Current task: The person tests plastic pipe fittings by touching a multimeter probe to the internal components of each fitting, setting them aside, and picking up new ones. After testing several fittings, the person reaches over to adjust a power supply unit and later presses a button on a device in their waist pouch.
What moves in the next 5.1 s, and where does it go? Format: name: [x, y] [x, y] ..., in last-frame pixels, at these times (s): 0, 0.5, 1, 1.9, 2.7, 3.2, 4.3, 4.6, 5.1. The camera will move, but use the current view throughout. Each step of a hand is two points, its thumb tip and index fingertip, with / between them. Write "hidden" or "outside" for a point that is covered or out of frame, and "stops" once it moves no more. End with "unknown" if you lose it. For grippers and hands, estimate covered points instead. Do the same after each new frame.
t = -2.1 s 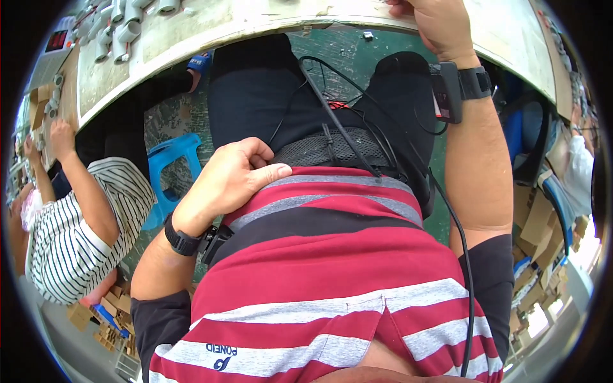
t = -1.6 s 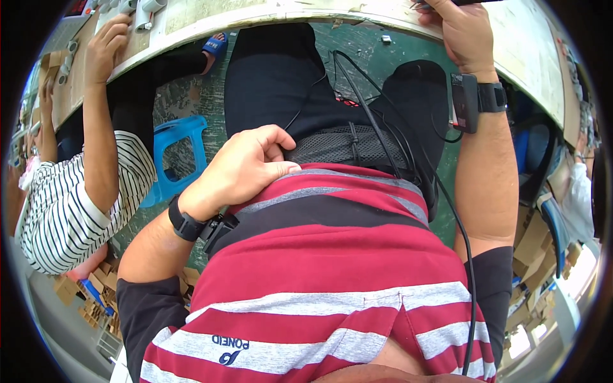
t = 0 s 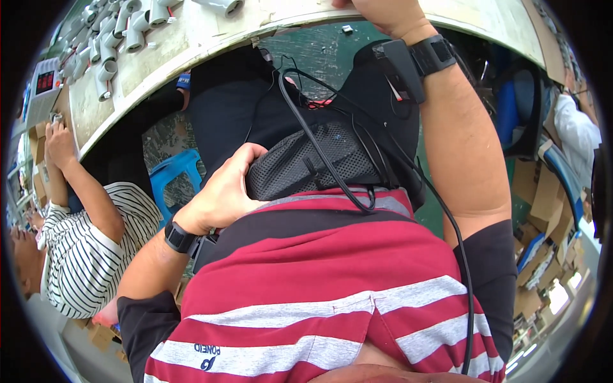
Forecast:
left hand: [280, 204]/[270, 158] [334, 130]/[319, 154] [344, 144]/[296, 155] [335, 175]/[302, 149] [330, 177]/[296, 151] [333, 161]/[297, 146] [309, 132]/[293, 132] [306, 128]/[287, 126] [304, 128]/[287, 125]

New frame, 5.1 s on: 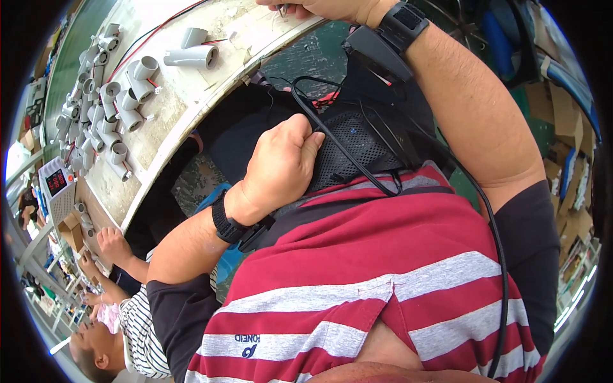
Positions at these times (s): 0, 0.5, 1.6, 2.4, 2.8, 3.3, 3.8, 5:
red and black test probes: [282, 9] [286, 9] outside outside [274, 2] [276, 13] [268, 10] outside
gray plastic T-shaped fitting: [191, 55] [191, 55] [205, 48] [213, 49] [221, 49] [220, 54] [215, 47] [227, 38]
left hand: [321, 138]/[305, 141] [327, 138]/[308, 141] [224, 56]/[177, 41] [238, 42]/[198, 48] [240, 46]/[205, 51] [234, 59]/[199, 50] [226, 50]/[193, 42] [249, 38]/[191, 18]
right hand: outside outside outside [248, 11]/[251, 12] [248, 18]/[253, 15] [251, 28]/[260, 24] [244, 29]/[251, 23] [261, 14]/[268, 13]

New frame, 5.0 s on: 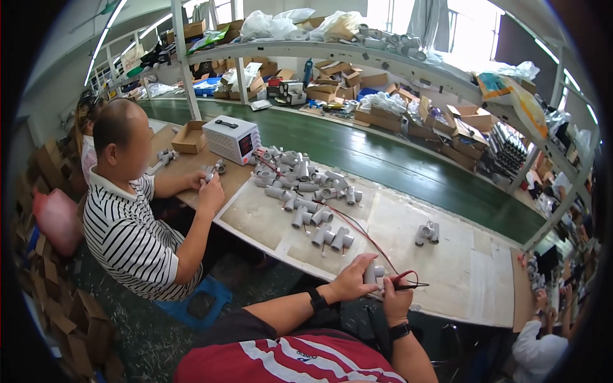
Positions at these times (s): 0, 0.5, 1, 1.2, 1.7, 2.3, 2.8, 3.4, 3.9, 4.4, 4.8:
red and black test probes: [400, 282] [401, 281] [411, 281] [416, 282] [396, 276] [390, 263] [386, 260] [390, 269] [400, 276] [402, 278] [408, 282]
gray plastic T-shaped fitting: [373, 275] [376, 275] [371, 272] [357, 269] [250, 195] [264, 202] stops
left hand: [375, 283]/[377, 254] [375, 290]/[381, 258] [375, 286]/[375, 256] [358, 281]/[352, 247] [258, 198]/[246, 185] outside outside [487, 379]/[496, 381] [436, 360]/[472, 352] [399, 272]/[406, 267] [392, 228]/[397, 215]
right hand: [386, 279]/[388, 281] [386, 279]/[388, 280] [397, 277]/[396, 278] [407, 275]/[406, 275] [386, 273]/[383, 275] [377, 266]/[380, 265] [377, 265]/[379, 265] [381, 270]/[384, 270] [386, 275]/[388, 275] [387, 275]/[389, 275] [395, 280]/[396, 280]

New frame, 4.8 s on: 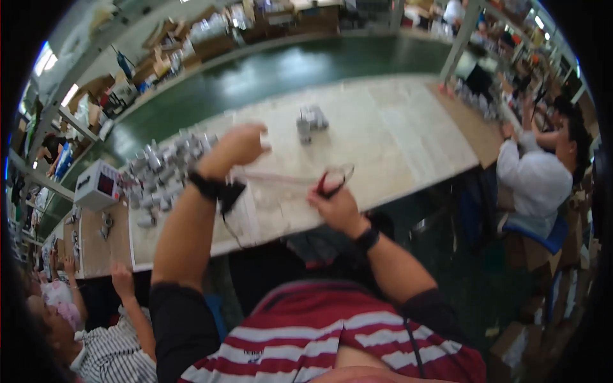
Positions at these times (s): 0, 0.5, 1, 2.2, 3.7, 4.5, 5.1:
red and black test probes: [326, 190] [322, 194] [336, 179] [289, 193] [280, 195] [281, 194] [277, 200]
gray plastic T-shaped fitting: [305, 129] [304, 126] [274, 207] [269, 220] [267, 219] [267, 219] [260, 225]
left hand: [268, 148]/[266, 131] [309, 135]/[296, 121] [263, 186]/[273, 192] [254, 197]/[274, 211] [248, 198]/[267, 206] [248, 198]/[267, 204] [249, 204]/[266, 212]
right hand: [310, 196]/[312, 195] [308, 204]/[309, 201] [318, 179]/[316, 180] [273, 198]/[277, 197] [269, 201]/[274, 200] stops

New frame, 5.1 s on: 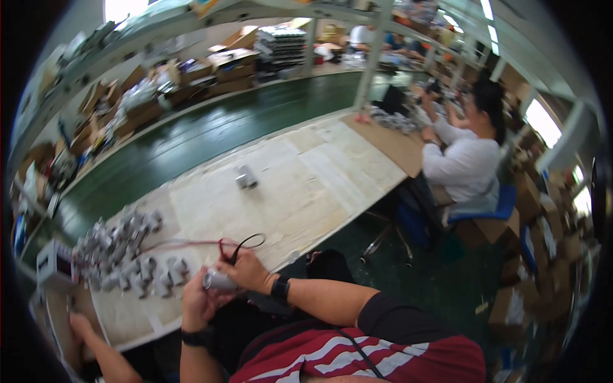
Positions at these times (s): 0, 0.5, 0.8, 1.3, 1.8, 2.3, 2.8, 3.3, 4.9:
red and black test probes: [229, 256] [241, 243] [242, 245] [264, 230] [267, 239] [270, 237] [261, 242] [253, 233] [237, 248]
gray plastic T-shaped fitting: [219, 282] [226, 273] [227, 275] [178, 298] [153, 295] [132, 291] [132, 291] [132, 291] hidden
gray plastic T-shaped fitting: [246, 177] [246, 177] [246, 177] [246, 177] [246, 177] [246, 177] [234, 181] [225, 282] [227, 285]
left hand: [204, 264]/[222, 268] [214, 254]/[229, 259] [217, 254]/[231, 260] [170, 278]/[171, 277] [132, 254]/[117, 250] [268, 175]/[251, 162] [241, 189]/[233, 173] [231, 289]/[223, 269] [237, 297]/[230, 274]
right hand: [223, 262]/[224, 259] [228, 252]/[231, 249] [228, 252]/[232, 250] [248, 233]/[247, 233] [254, 249]/[254, 246] [255, 248]/[255, 247] [250, 250]/[252, 248] [239, 238]/[239, 238] [225, 257]/[227, 255]

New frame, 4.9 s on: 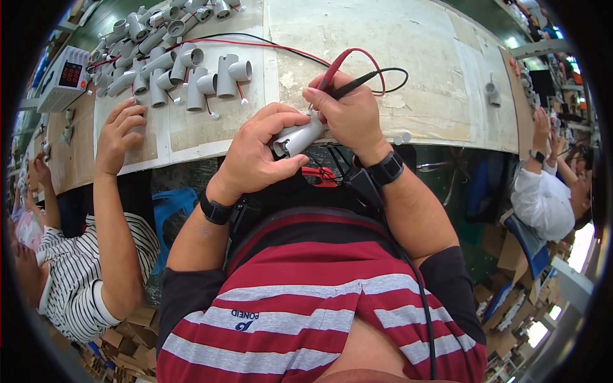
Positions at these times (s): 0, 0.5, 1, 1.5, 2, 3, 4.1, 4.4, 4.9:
red and black test probes: [331, 88] [330, 87] [334, 89] [337, 87] [337, 88] [363, 85] hidden hidden hidden
gray plastic T-shaped fitting: [298, 137] [300, 135] [301, 135] [300, 135] [300, 137] [252, 145] hidden hidden hidden
left hand: [301, 159]/[308, 121] [302, 158]/[308, 120] [304, 158]/[309, 121] [306, 159]/[312, 120] [306, 159]/[312, 120] [272, 159]/[251, 122] [477, 87]/[478, 88] [459, 80]/[465, 80] [450, 66]/[442, 46]
right hand: [307, 92]/[311, 91] [306, 94]/[310, 90] [309, 93]/[312, 91] [312, 92]/[315, 91] [311, 91]/[315, 92] [339, 82]/[338, 81] [321, 97]/[314, 86] [316, 106]/[308, 88] [317, 96]/[315, 84]

